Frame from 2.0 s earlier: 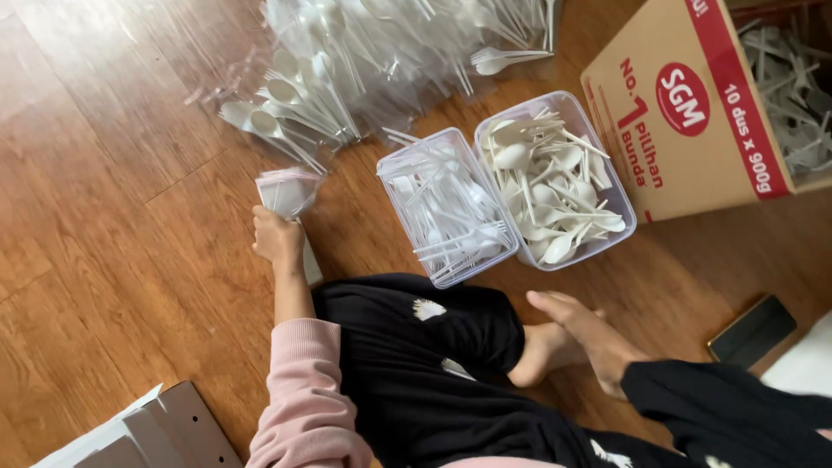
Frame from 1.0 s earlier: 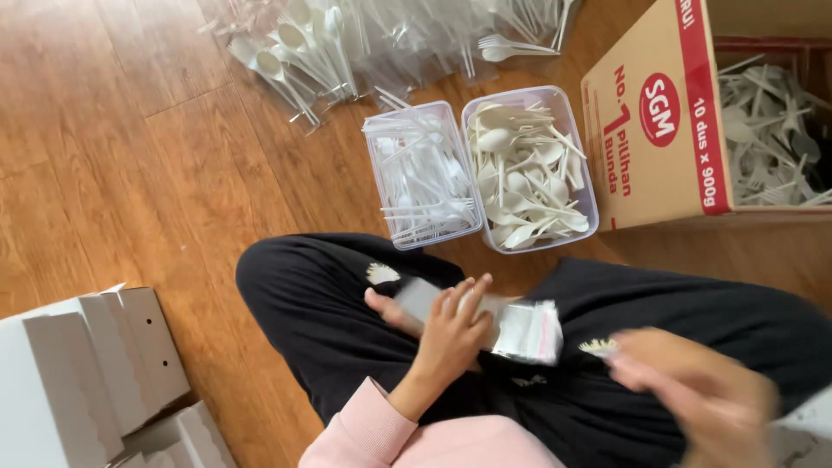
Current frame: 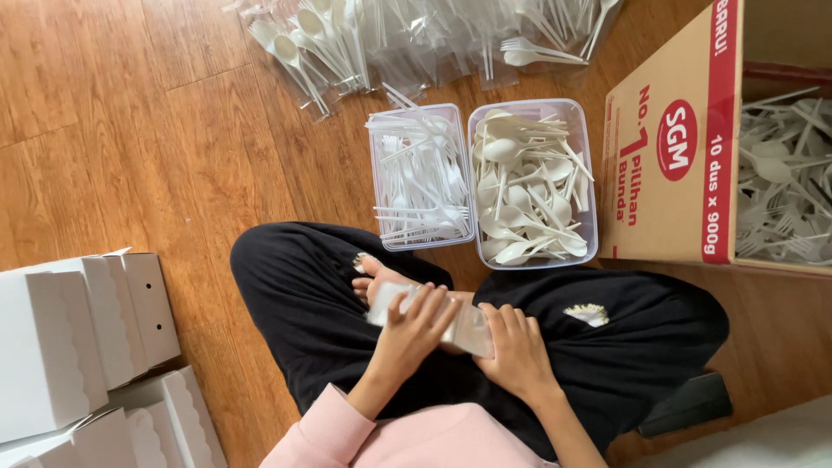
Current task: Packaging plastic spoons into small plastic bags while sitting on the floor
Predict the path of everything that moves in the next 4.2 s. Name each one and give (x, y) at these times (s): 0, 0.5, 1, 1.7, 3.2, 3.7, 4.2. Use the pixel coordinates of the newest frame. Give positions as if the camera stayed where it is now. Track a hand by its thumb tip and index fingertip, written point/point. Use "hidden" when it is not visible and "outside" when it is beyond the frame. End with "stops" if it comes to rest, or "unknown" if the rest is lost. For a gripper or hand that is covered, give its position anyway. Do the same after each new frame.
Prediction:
stack of clear plastic bags: (439, 321) (450, 328) (467, 336) (439, 350) stops
small clear plastic bag: hidden hidden hidden hidden (479, 304) (451, 234) (467, 227)
white plastic spoon: hidden hidden hidden hidden (533, 234) (534, 214) (569, 213)
left hand: (438, 319)/(455, 302) (418, 345)/(436, 303) (462, 358)/(464, 300) (455, 202)/(469, 183) (480, 290)/(465, 277) (440, 204)/(434, 208) (473, 206)/(464, 197)
right hand: (479, 352)/(483, 308) (458, 360)/(471, 303) (357, 383)/(350, 373) outside (523, 234)/(525, 213) (544, 222)/(543, 210) (572, 212)/(587, 220)

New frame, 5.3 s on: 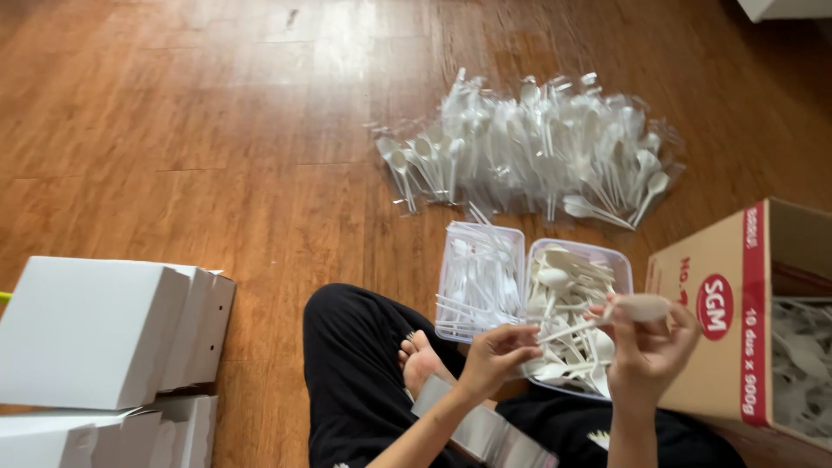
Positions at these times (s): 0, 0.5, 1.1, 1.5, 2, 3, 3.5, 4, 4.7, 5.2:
small clear plastic bag: (530, 364) (519, 353) (524, 351) (519, 357) (527, 359) (508, 356) (502, 358) (531, 378) (515, 355) (521, 362)
white plastic spoon: (601, 319) (535, 338) (527, 343) (519, 358) (527, 359) (508, 356) (504, 364) (540, 386) (511, 359) (512, 367)
white plastic fork: hidden hidden hidden hidden hidden (516, 285) (545, 317) (545, 350) (633, 370) (556, 354)
left hand: (539, 353)/(538, 331) (531, 344)/(528, 326) (523, 349)/(526, 330) (526, 346)/(529, 335) (533, 360)/(526, 356) (517, 351)/(520, 346) (499, 331)/(508, 335) (545, 383)/(544, 376) (530, 364)/(524, 359) (532, 372)/(524, 366)
right hand: (610, 311)/(657, 301) (546, 327)/(546, 319) (502, 363)/(517, 353) (532, 345)/(538, 342) (545, 345)/(567, 309) (519, 293)/(527, 296) (587, 338)/(587, 340) (551, 353)/(549, 342) (678, 380)/(703, 388) (579, 359)/(600, 344)

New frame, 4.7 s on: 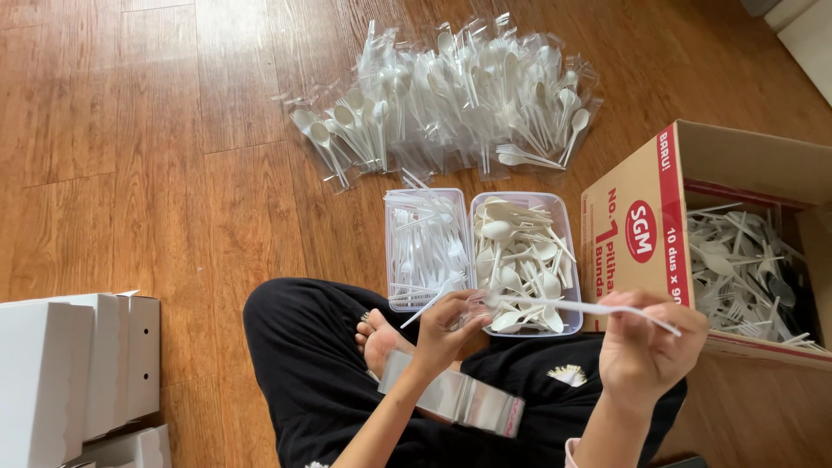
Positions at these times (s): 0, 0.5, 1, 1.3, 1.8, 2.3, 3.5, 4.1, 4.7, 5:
small clear plastic bag: (473, 315) (480, 321) (470, 325) (467, 323) (474, 321) (470, 319) (505, 355) (489, 351) (483, 344) (479, 340)
white plastic spoon: (471, 319) (472, 326) (470, 327) (467, 326) (474, 322) (471, 320) (499, 351) (482, 348) (477, 342) (471, 337)
white plastic fork: (582, 308) (511, 307) (473, 317) (468, 319) (475, 318) (472, 317) (499, 352) (481, 346) (476, 342) (469, 336)
left hand: (489, 320)/(482, 316) (492, 327)/(484, 323) (481, 314)/(480, 314) (482, 315)/(482, 310) (473, 323)/(486, 300) (475, 320)/(482, 307) (467, 355)/(473, 336) (459, 352)/(466, 326) (474, 355)/(472, 340) (476, 396)/(470, 377)
right hand: (623, 309)/(645, 313) (533, 306)/(550, 289) (461, 318)/(471, 304) (465, 315)/(473, 309) (478, 324)/(482, 318) (479, 328)/(481, 322) (531, 367)/(522, 349) (510, 351)/(516, 363) (536, 324)/(541, 315) (509, 324)/(502, 317)

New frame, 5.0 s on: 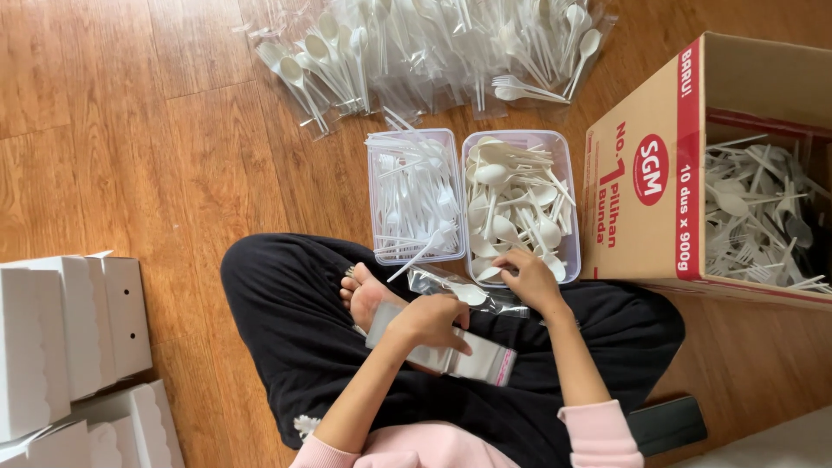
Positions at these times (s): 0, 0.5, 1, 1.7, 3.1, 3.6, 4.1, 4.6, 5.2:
small clear plastic bag: hidden (462, 331) (479, 298) (471, 266) (477, 269) (481, 267) (489, 273) (481, 265) (476, 265)
white plastic spoon: (494, 270) (510, 260) (558, 260) (509, 260) (517, 250) (541, 231) (518, 247) (593, 228) (498, 241)
left hand: (466, 347)/(461, 328) (461, 334)/(461, 320) (447, 282)/(451, 273) (463, 261)/(459, 230) (481, 268)/(473, 266) (490, 269)/(479, 266) (491, 270)/(486, 262) (485, 261)/(482, 238) (480, 264)/(478, 253)
right hand: (502, 273)/(496, 266) (509, 258)/(503, 255) (548, 246)/(555, 250) (481, 252)/(480, 258) (555, 209)/(529, 225) (590, 220)/(580, 175) (531, 246)/(546, 227) (663, 226)/(685, 205) (498, 240)/(523, 206)

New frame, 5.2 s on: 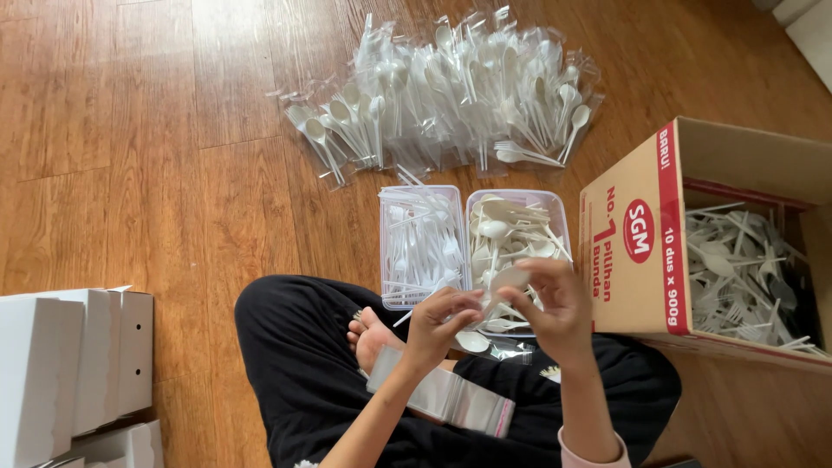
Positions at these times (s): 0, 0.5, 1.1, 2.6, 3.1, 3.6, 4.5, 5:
small clear plastic bag: (478, 313) (459, 307) (469, 303) (440, 321) (441, 305) (457, 318) (462, 326) (486, 318)
white plastic spoon: (499, 291) (463, 300) (470, 301) (444, 320) (444, 300) (454, 317) (461, 325) (478, 319)
white plastic fork: hidden hidden hidden (449, 257) (463, 249) (578, 312) (465, 323) (481, 319)
left hand: (482, 312)/(480, 302) (452, 285)/(465, 287) (472, 306)/(473, 279) (465, 327)/(465, 311) (462, 309)/(461, 301) (474, 320)/(464, 315) (475, 331)/(469, 315) (471, 328)/(459, 286)
right hand: (499, 290)/(522, 260) (463, 303)/(465, 288) (472, 305)/(473, 305) (449, 263)/(453, 245) (465, 255)/(471, 249) (626, 323)/(643, 309) (457, 331)/(475, 312) (515, 317)/(547, 291)

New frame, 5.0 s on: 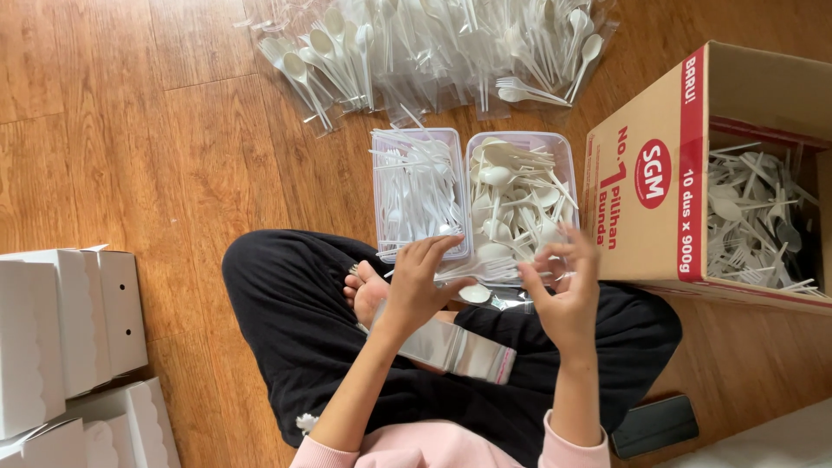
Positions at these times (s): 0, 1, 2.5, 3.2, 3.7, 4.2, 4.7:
small clear plastic bag: (494, 270) (498, 309) stops
white plastic spoon: (484, 270) (480, 303) (480, 303) hidden hidden hidden hidden
white plastic fork: (486, 270) (480, 302) (480, 302) hidden hidden hidden hidden
small clear plastic bag: hidden hidden (466, 289) (473, 283) (480, 297) stops
white plastic spoon: hidden hidden (593, 239) (574, 288) (573, 280) (583, 275) (571, 264)
left hand: (475, 280)/(463, 237) (456, 345)/(458, 329) (451, 290)/(458, 282) (475, 282)/(466, 264) (481, 283)/(480, 276) (478, 278)/(476, 271) (481, 286)/(476, 275)
right hand: (521, 268)/(557, 241) (546, 268)/(551, 260) (607, 255)/(619, 266) (597, 291)/(616, 292) (604, 266)/(619, 266) (618, 259)/(633, 257) (598, 243)/(613, 237)

